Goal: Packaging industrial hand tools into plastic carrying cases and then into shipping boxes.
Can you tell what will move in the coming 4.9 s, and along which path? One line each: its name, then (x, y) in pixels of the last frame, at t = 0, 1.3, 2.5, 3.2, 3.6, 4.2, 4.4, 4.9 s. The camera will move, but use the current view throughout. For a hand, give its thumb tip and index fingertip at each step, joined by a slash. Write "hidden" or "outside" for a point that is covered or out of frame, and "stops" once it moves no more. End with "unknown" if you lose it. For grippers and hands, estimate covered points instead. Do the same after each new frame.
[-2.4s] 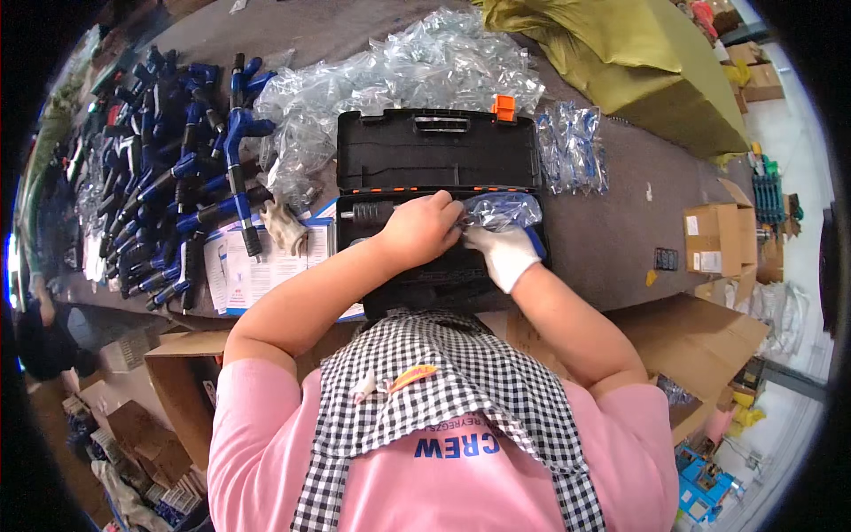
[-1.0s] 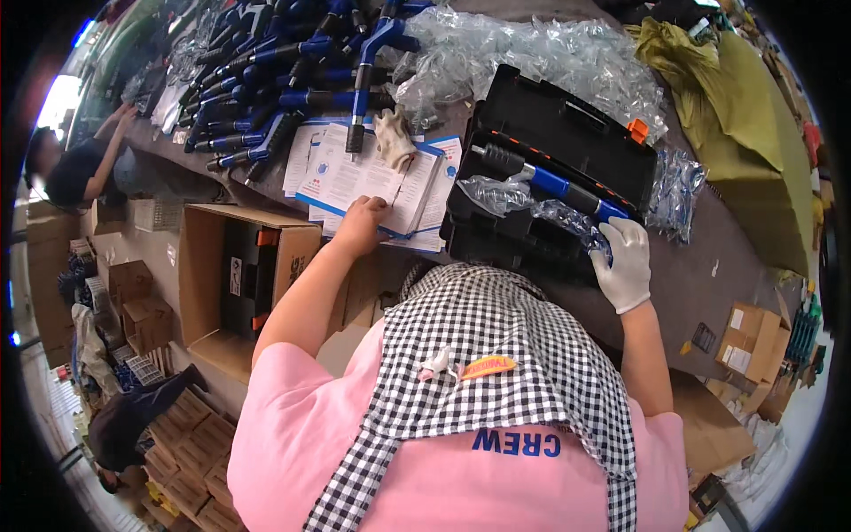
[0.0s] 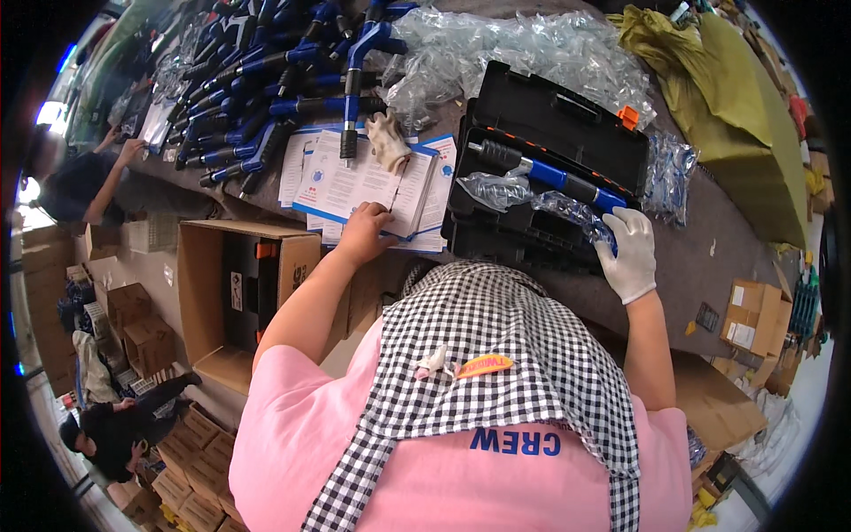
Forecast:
white and blue instruction sheet: (364, 182) (363, 184) (348, 198) (326, 171) (353, 152) (552, 159) (557, 159) (563, 154)
left hand: (389, 243)/(392, 219) (390, 242)/(392, 223) (377, 217)/(367, 214) (355, 214)/(344, 212) (325, 149)/(330, 160) (609, 203)/(599, 184) (576, 182)/(567, 158) (532, 77)/(517, 57)
right hand: (604, 242)/(609, 218) (600, 246)/(606, 220) (580, 266)/(591, 260) (572, 244)/(582, 236) (553, 246)/(559, 223) (604, 175)/(596, 167) (611, 176)/(608, 170) (584, 211)/(589, 204)

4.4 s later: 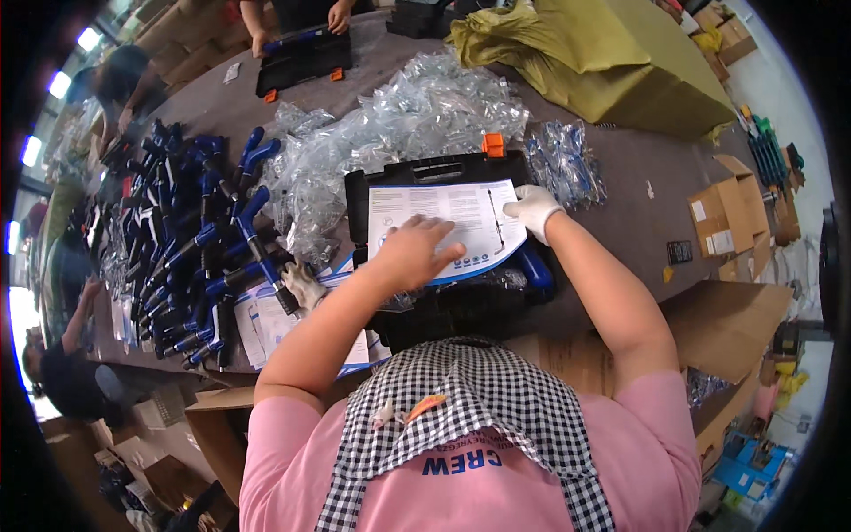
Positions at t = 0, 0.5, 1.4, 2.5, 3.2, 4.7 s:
black tool case with orange latches: (449, 250) (449, 250) (463, 279) (447, 236) (443, 228) (294, 414)
left hand: (463, 251)/(450, 227) (386, 170)/(367, 157) (427, 348)/(406, 304) (373, 284)/(365, 239) (385, 272)/(377, 244) (322, 482)/(302, 481)
right hand: (504, 210)/(500, 204) (484, 270)/(486, 260) (551, 308)/(555, 291) (536, 240)/(524, 213) (542, 215)/(534, 201) (262, 411)/(249, 433)

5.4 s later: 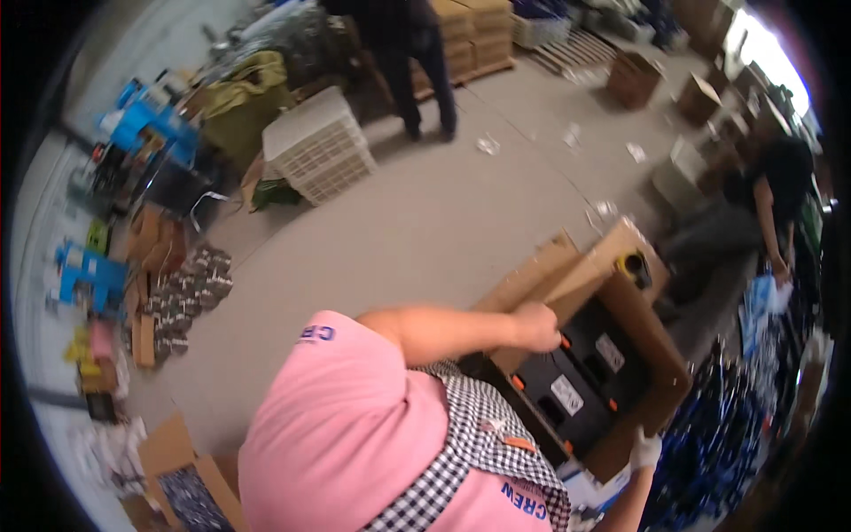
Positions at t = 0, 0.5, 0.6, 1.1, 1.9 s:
open cardboard shipping box: (592, 372) (587, 346) (584, 343) (498, 178) (416, 150)
left hand: (555, 340)/(540, 330) (542, 317)/(534, 316) (534, 301)/(524, 299) (446, 149)/(439, 154) (376, 165)/(372, 167)
right hand: (638, 428)/(643, 426) (643, 437)/(647, 434) (648, 435)/(646, 439) (575, 242)/(579, 244) (444, 160)/(448, 162)

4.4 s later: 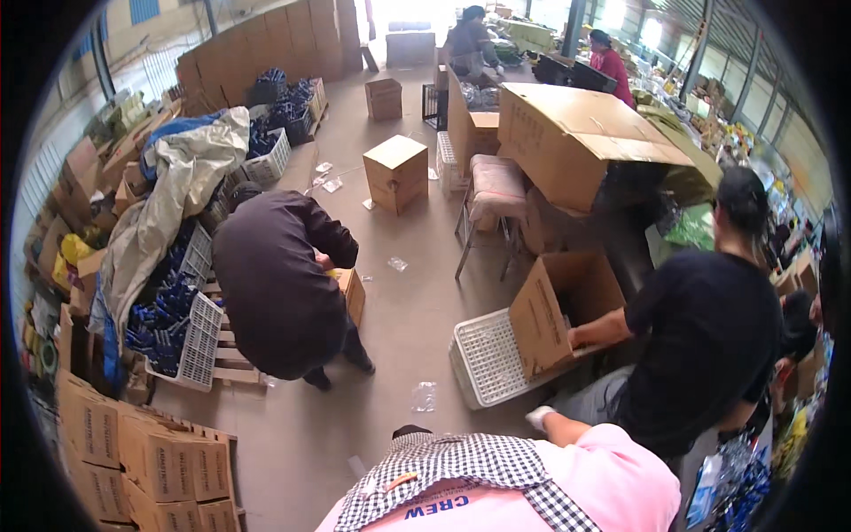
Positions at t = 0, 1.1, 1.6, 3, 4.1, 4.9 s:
Armstrong cardboard shipping box: (396, 173) (396, 173) (396, 173) (365, 124) (198, 95) (468, 464)
left hand: (397, 407)/(393, 408) (396, 227)/(392, 231) (362, 227)/(356, 234) (362, 144)/(366, 149) (394, 80)/(368, 92) (531, 405)/(514, 426)
right hand: (534, 416)/(537, 414) (457, 214)/(458, 219) (439, 186)/(442, 190) (382, 108)/(380, 118) (179, 154)/(157, 154) (371, 493)/(393, 490)

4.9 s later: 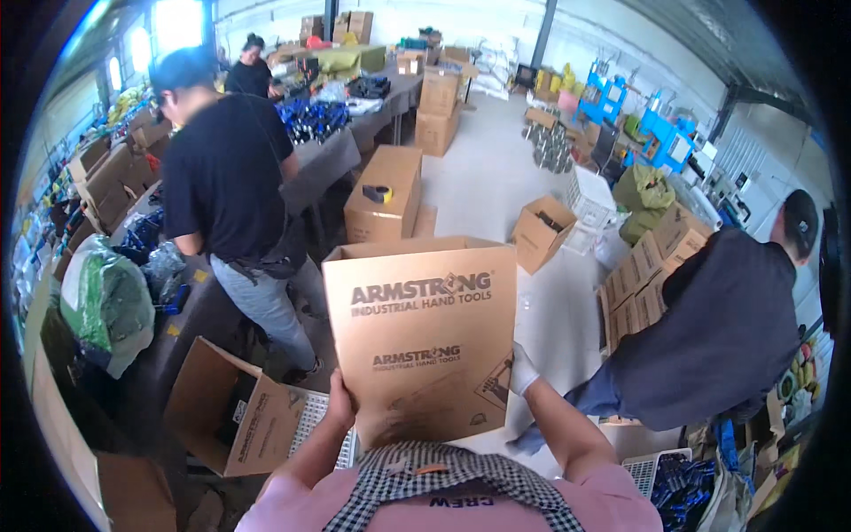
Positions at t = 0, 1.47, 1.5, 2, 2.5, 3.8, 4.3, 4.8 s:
Armstrong cardboard shipping box: (422, 339) (398, 120) (398, 121) (403, 109) (404, 99) (387, 93) stops
left hand: (345, 363)/(367, 356) (395, 158)/(397, 163) (394, 161)/(399, 164) (432, 122)/(428, 122) (426, 109)/(426, 110) (374, 95)/(370, 96) (345, 104)/(339, 104) (343, 98)/(336, 101)
right hand: (509, 338)/(490, 339) (439, 124)/(437, 128) (435, 126)/(433, 130) (427, 120)/(423, 129) (422, 113)/(421, 118) (380, 84)/(372, 80) (382, 81)/(374, 77) (366, 73)/(362, 72)

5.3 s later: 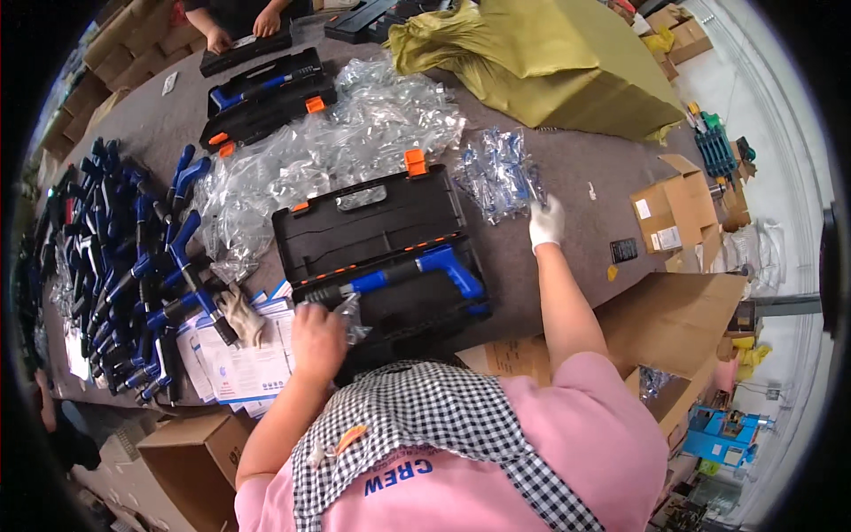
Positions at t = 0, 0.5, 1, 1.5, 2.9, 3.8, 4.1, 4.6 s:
small clear bag of metal parts: (348, 319) (361, 305) (341, 308) (333, 321) stops
bagged blue safety glasses: hidden (533, 139) (411, 284) (417, 278) (411, 295) (413, 299) (439, 296) (441, 296)
left hand: (345, 319)/(338, 317) (360, 324)/(351, 299) (337, 313)/(328, 314) (405, 305)/(390, 282) (393, 328)/(392, 304) (316, 364)/(289, 350) (315, 358)/(286, 348) (276, 360)/(274, 362)
right hand: (541, 202)/(548, 197) (530, 140)/(532, 125) (438, 277)/(443, 256) (440, 272)/(448, 268) (436, 328)/(412, 297) (410, 349)/(389, 321) (400, 360)/(377, 341) (394, 354)/(373, 337)

